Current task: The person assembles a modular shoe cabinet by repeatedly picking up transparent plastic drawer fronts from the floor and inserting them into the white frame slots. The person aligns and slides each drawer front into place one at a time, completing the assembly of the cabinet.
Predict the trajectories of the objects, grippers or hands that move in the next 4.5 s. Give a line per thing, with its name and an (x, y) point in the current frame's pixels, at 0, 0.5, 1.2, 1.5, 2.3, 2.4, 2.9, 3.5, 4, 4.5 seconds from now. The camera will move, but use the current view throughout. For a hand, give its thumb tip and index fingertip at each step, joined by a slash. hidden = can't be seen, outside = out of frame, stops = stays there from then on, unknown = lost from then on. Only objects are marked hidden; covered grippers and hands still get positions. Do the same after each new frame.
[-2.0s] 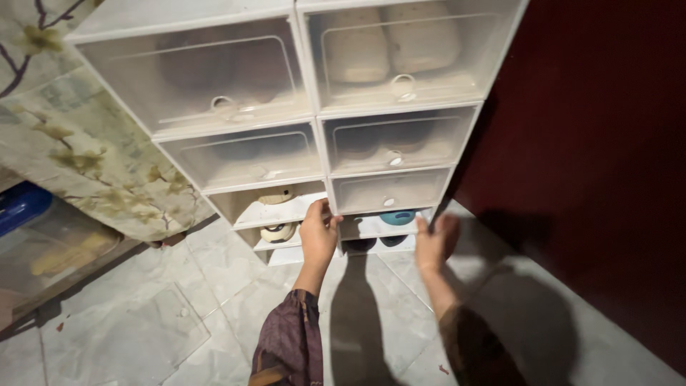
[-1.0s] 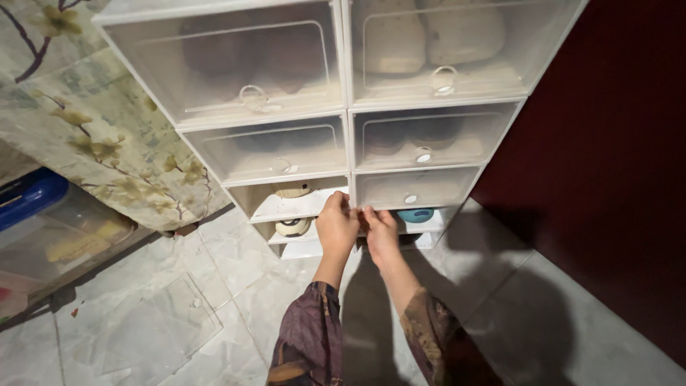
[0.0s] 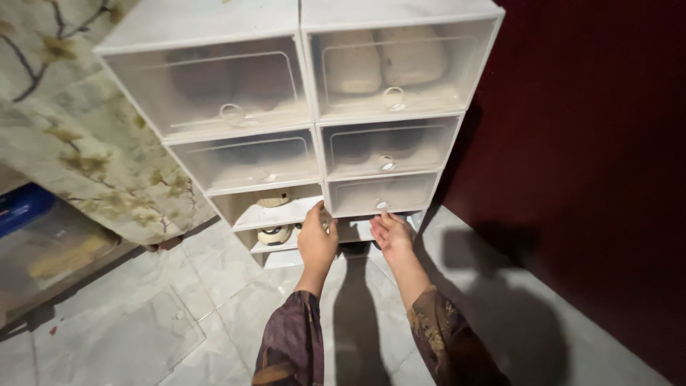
transparent plastic drawer front: (146, 338) (146, 338) (146, 338) (146, 338) (146, 338) (146, 338) (140, 350) (139, 324) (157, 308) (252, 260)
left hand: (336, 220)/(323, 202) (269, 263)/(246, 240) outside/(40, 307) outside (91, 353)/(90, 351) (107, 356)/(102, 351) (126, 363)/(123, 354) (82, 339)/(61, 338) (91, 298)/(101, 289) (176, 246)/(185, 244)
right hand: (385, 214)/(385, 213) (378, 234)/(373, 236) (238, 254)/(243, 243) (80, 303)/(115, 279) (130, 373)/(151, 329) (134, 374)/(153, 326) (153, 366)/(155, 334) (154, 302)/(149, 295) (180, 285)/(164, 271) (289, 239)/(297, 230)

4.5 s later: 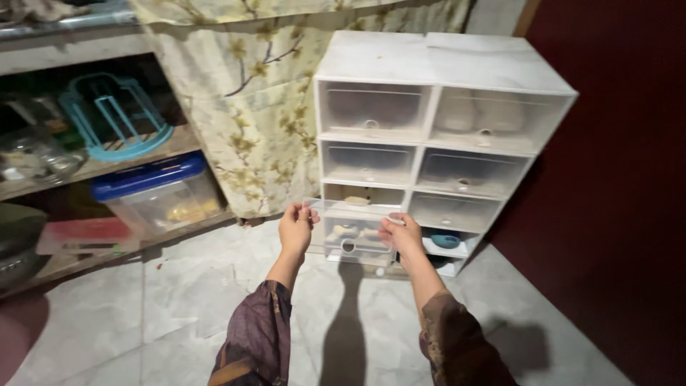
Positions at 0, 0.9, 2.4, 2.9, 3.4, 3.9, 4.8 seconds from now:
transparent plastic drawer front: (352, 231) (359, 215) (365, 206) stops
left hand: (305, 206)/(309, 207) (316, 205)/(323, 203) (321, 197)/(327, 202) (322, 187)/(320, 175) (324, 187)/(325, 176) stops
right hand: (384, 220)/(388, 216) (397, 203)/(395, 205) (322, 216)/(328, 191) (321, 211)/(327, 187) (324, 207)/(332, 187) (323, 203)/(331, 187) (322, 206)/(328, 190)

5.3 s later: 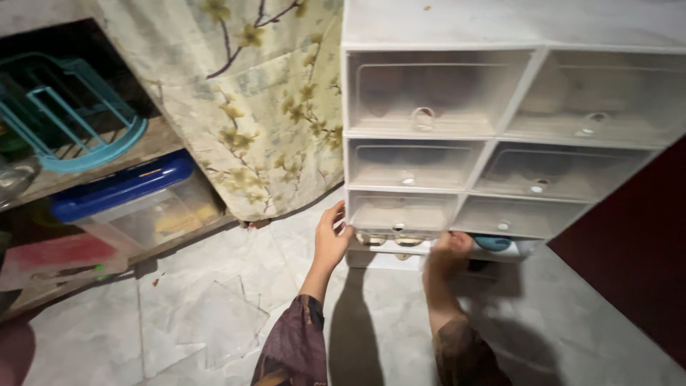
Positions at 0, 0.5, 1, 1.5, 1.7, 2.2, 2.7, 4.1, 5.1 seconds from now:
left hand: (348, 227)/(344, 202) (358, 230)/(344, 207) (355, 227)/(343, 211) (348, 224)/(344, 213) (346, 222)/(343, 214) (348, 222)/(344, 215) (348, 221)/(345, 215) (370, 225)/(344, 215) (201, 275)/(186, 276)
right hand: (444, 231)/(453, 227) (440, 232)/(444, 228) (439, 223)/(444, 224) (359, 230)/(358, 223) (358, 224)/(359, 217) (357, 223)/(364, 213) (356, 225)/(362, 215) (408, 228)/(413, 226) (309, 270)/(310, 274)

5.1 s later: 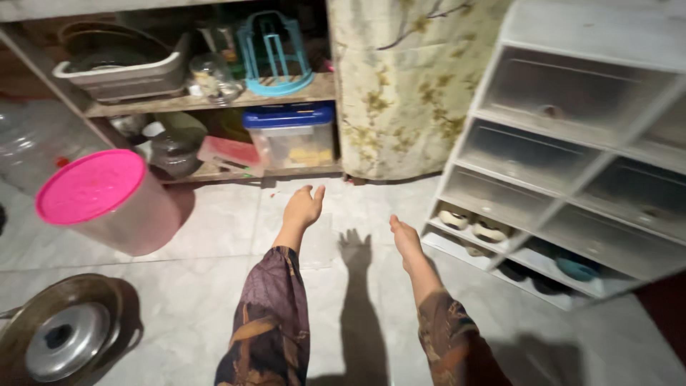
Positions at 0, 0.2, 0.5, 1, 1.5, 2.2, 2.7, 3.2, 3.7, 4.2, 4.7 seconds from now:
transparent plastic drawer front: (313, 237) (313, 237) (313, 237) (310, 240) (321, 226) (411, 236) (526, 272) (567, 296) (553, 272) (559, 271) (564, 273)
left hand: (322, 187)/(309, 187) (293, 206)/(280, 205) (287, 234)/(275, 231) (306, 246)/(293, 241) (310, 220)/(298, 213) (376, 206)/(382, 203) (474, 241)/(473, 245) (527, 258)/(521, 256) (516, 246)/(509, 240) (521, 246)/(516, 237) (517, 247)/(516, 240)
right hand: (393, 217)/(389, 224) (358, 231)/(361, 232) (315, 248)/(330, 237) (307, 264)/(321, 233) (317, 255)/(329, 225) (422, 273)/(423, 238) (579, 283)/(580, 278) (629, 309)/(640, 304) (608, 285)/(629, 286) (614, 282)/(634, 278) (576, 268)/(605, 260)

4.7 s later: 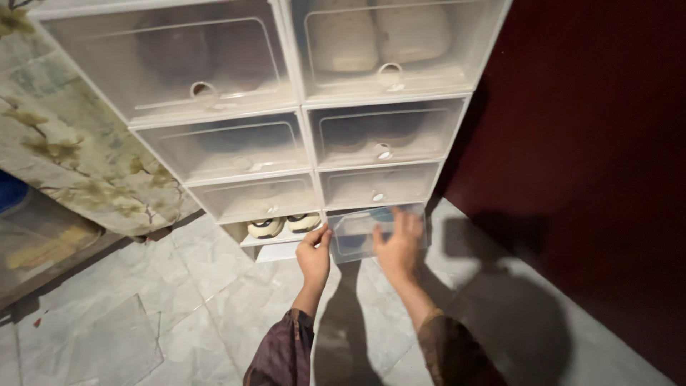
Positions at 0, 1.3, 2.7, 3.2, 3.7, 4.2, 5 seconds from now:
transparent plastic drawer front: (375, 233) (374, 227) (374, 217) stops
left hand: (328, 231)/(325, 224) (325, 216)/(320, 220) (333, 241)/(320, 220) (330, 235)/(322, 223) (331, 234)/(322, 224) (326, 237)/(322, 222) (326, 231)/(322, 223)
right hand: (377, 226)/(393, 206) (331, 237)/(339, 214) (411, 228)/(416, 214) (413, 223)/(416, 212) (416, 223)/(419, 216) (335, 243)/(336, 237) (336, 235)/(333, 230)

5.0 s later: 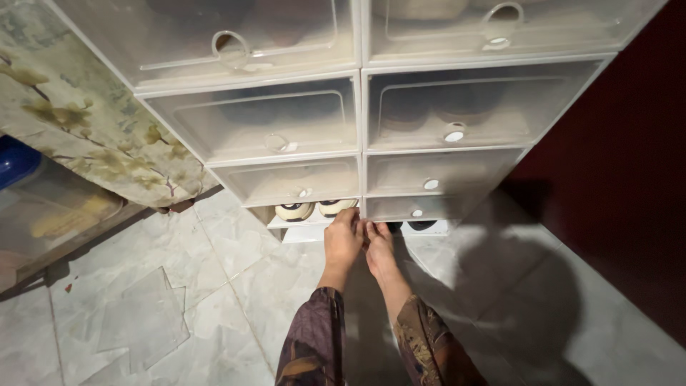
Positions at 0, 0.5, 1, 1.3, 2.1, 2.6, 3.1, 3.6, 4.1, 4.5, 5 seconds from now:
transparent plastic drawer front: (150, 318) (150, 318) (150, 318) (150, 318) (150, 318) (150, 318) (150, 318) (150, 318) (150, 318) (150, 318) (125, 338)
left hand: (362, 221)/(357, 211) (361, 221)/(357, 210) (364, 219)/(359, 213) (366, 220)/(358, 216) (366, 218)/(357, 218) (336, 255)/(329, 240) (134, 295)/(116, 279) outside outside (94, 355)/(98, 350) (106, 360)/(115, 355)
right hand: (370, 223)/(366, 217) (368, 224)/(367, 214) (371, 221)/(368, 218) (403, 224)/(401, 227) (458, 215)/(470, 205) (426, 243)/(440, 228) (297, 251)/(303, 236) outside/(15, 237) (7, 316)/(46, 287) (113, 358)/(149, 310) (102, 380)/(124, 324)

